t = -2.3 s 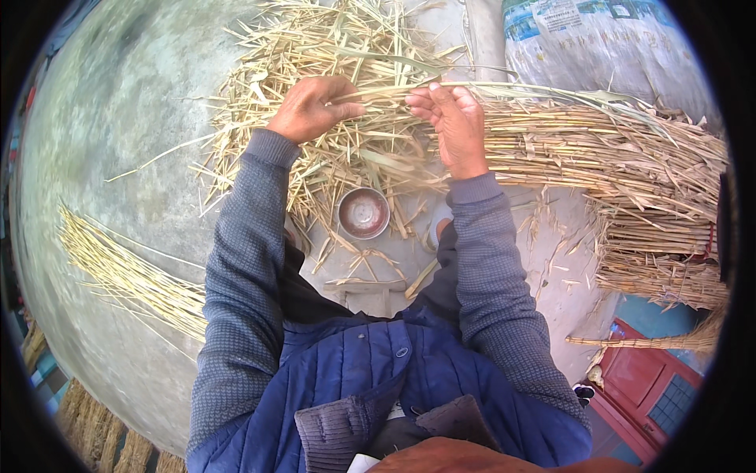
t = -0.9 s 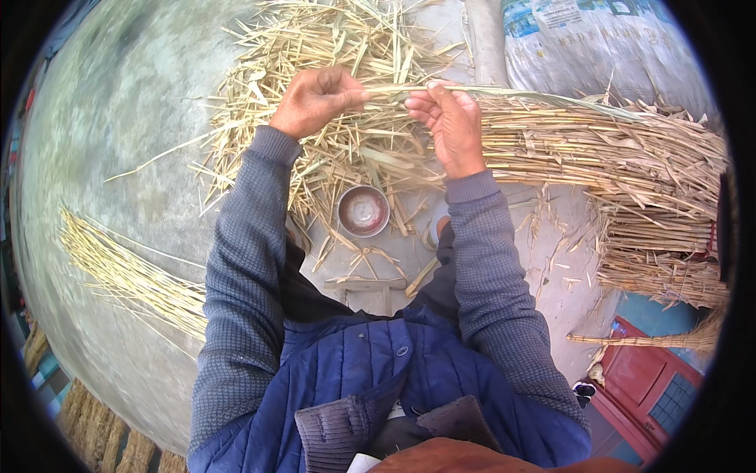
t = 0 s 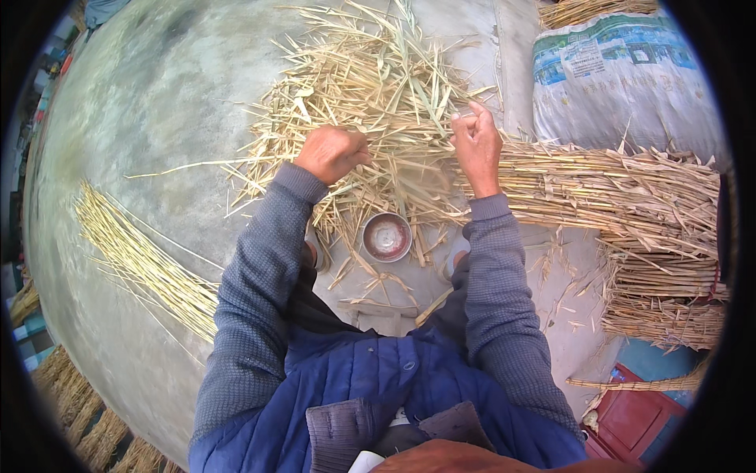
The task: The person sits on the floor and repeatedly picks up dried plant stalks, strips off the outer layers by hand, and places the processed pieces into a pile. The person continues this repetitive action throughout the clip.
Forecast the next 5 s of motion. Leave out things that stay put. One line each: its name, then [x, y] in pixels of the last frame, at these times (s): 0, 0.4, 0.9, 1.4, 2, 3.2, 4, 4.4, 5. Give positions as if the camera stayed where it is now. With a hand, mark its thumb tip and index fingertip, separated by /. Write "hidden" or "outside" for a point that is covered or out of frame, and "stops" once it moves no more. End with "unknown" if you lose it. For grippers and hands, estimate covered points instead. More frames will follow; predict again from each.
long dried reed stalk: [257, 160] [194, 192] [176, 289] hidden hidden hidden hidden hidden hidden
long dried reed stalk: hidden hidden hidden hidden [562, 179] [529, 123] [508, 133] [570, 145] [536, 132]
left hand: [368, 160]/[358, 151] [296, 192]/[288, 184] [188, 317]/[181, 300] [282, 184]/[279, 169] [396, 212]/[396, 196] [346, 154]/[330, 144] [328, 161]/[319, 153] [291, 275]/[280, 259] [352, 161]/[344, 137]
right hand: [457, 118]/[473, 107] [440, 141]/[448, 126] [444, 171]/[452, 157] [528, 167]/[537, 161] [553, 170]/[564, 167] [568, 113]/[566, 113] [523, 128]/[515, 125] [560, 144]/[550, 135] [556, 130]/[543, 124]

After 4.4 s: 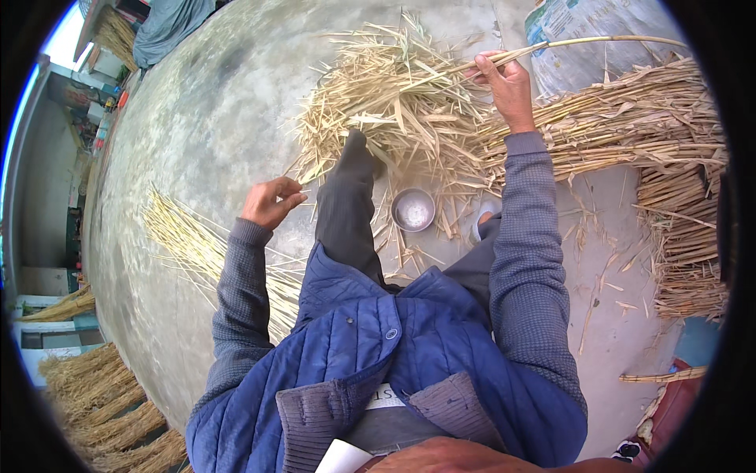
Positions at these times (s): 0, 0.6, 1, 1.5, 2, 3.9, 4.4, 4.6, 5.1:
long dried reed stalk: [494, 58] [458, 57] [445, 62] [453, 74] [448, 74] [446, 71] [438, 69] [426, 72] [422, 73]
left hand: [303, 195]/[297, 186] [353, 123]/[345, 109] [359, 109]/[358, 107] [299, 82]/[302, 86] [399, 100]/[398, 94] [372, 87]/[373, 88] [367, 109]/[362, 99] [393, 97]/[388, 87] [384, 93]/[383, 93]
right hand: [479, 57]/[476, 59] [465, 47]/[465, 52] [465, 41]/[468, 53] [479, 52]/[483, 61] [413, 79]/[415, 83] [423, 72]/[424, 73] [435, 61]/[437, 66] [407, 73]/[412, 77] [405, 74]/[405, 76]

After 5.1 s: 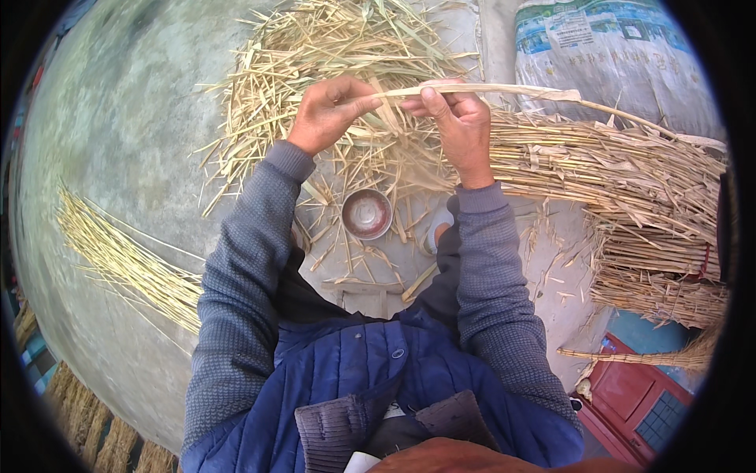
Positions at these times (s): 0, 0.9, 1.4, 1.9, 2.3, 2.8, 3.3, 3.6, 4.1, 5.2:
long dried reed stalk: [446, 89] [445, 87] [449, 92] [428, 84] [399, 95] [417, 94] [422, 89] [435, 94] [421, 87] [408, 91]
left hand: [377, 102]/[373, 98] [353, 104]/[351, 100] [267, 57]/[268, 58] [327, 102]/[317, 97] [390, 103]/[383, 95] [331, 69]/[319, 64] [369, 102]/[365, 99] [316, 67]/[314, 65] [354, 98]/[347, 92] [368, 101]/[363, 94]
right hand: [427, 90]/[420, 87] [440, 85]/[439, 83] [461, 86]/[463, 86] [444, 82]/[441, 80] [430, 88]/[423, 85] [452, 87]/[447, 83] [466, 83]/[461, 81] [475, 87]/[471, 85] [449, 84]/[447, 82] [446, 90]/[442, 89]

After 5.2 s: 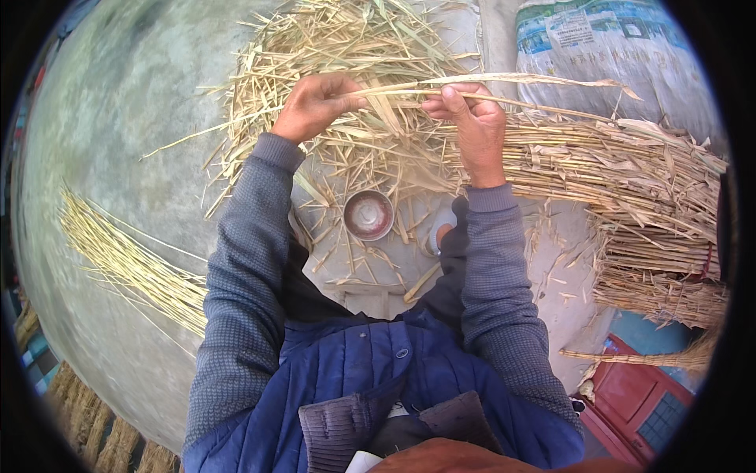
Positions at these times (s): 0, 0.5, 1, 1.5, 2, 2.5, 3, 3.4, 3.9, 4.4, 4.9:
long dried reed stalk: [408, 92] [415, 99] [405, 88] [394, 92] [401, 96] [400, 91] [399, 96] [391, 91] [391, 96] [392, 105] [385, 98]
left hand: [368, 102]/[362, 96] [307, 68]/[301, 66] [333, 103]/[320, 99] [382, 100]/[376, 99] [303, 68]/[293, 64] [358, 103]/[351, 95] [380, 101]/[372, 87] [337, 104]/[330, 103] [356, 108]/[348, 103] [317, 59]/[312, 60] [373, 104]/[362, 100]
right hand: [445, 90]/[441, 90] [461, 93]/[457, 91] [472, 84]/[467, 84] [428, 88]/[421, 85] [453, 90]/[450, 90] [453, 83]/[449, 88] [420, 89]/[418, 95] [457, 92]/[448, 81] [446, 90]/[436, 86] [449, 89]/[446, 94] [434, 90]/[429, 93]

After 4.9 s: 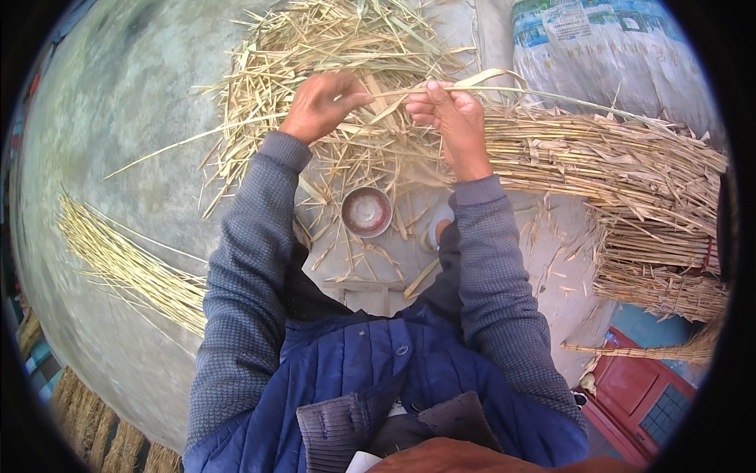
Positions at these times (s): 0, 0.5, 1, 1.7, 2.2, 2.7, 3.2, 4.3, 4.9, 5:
left hand: [368, 101]/[357, 97] [380, 101]/[373, 98] [320, 78]/[307, 74] [333, 94]/[324, 95] [323, 97]/[312, 100] [371, 104]/[358, 97] [317, 56]/[310, 56] [386, 106]/[379, 106] [337, 97]/[329, 93] [347, 105]/[341, 100]
right hand: [430, 85]/[425, 88] [429, 87]/[425, 86] [430, 90]/[426, 92] [444, 85]/[438, 76] [440, 88]/[436, 73] [435, 86]/[433, 82] [438, 87]/[438, 85] [419, 89]/[411, 94] [437, 85]/[430, 86] [437, 82]/[432, 82]

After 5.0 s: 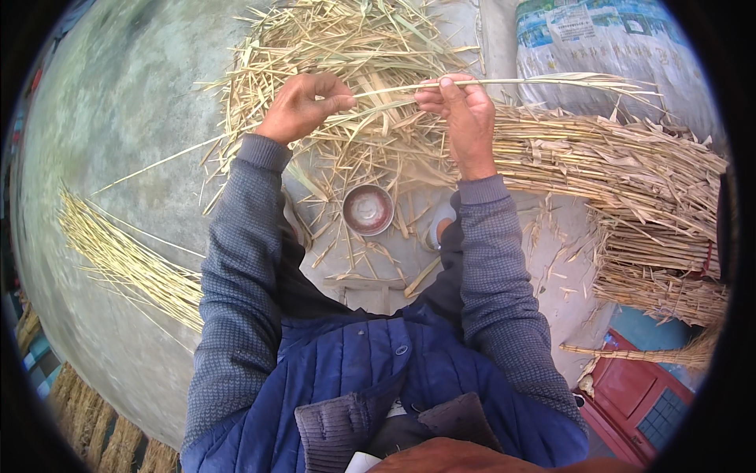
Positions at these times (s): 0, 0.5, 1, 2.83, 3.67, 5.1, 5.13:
long dried reed stalk: [380, 91] [372, 106] [193, 145] hidden hidden hidden hidden
left hand: [351, 102]/[345, 97] [359, 113]/[349, 106] [325, 126]/[320, 122] [354, 202]/[351, 193] [374, 214]/[371, 213] [362, 185]/[357, 174] [359, 182]/[354, 169]
right hand: [442, 81]/[437, 81] [407, 95]/[414, 91] [444, 73]/[452, 55] [510, 137]/[517, 126] [548, 131]/[554, 123] [558, 131]/[554, 132] [557, 131]/[554, 131]

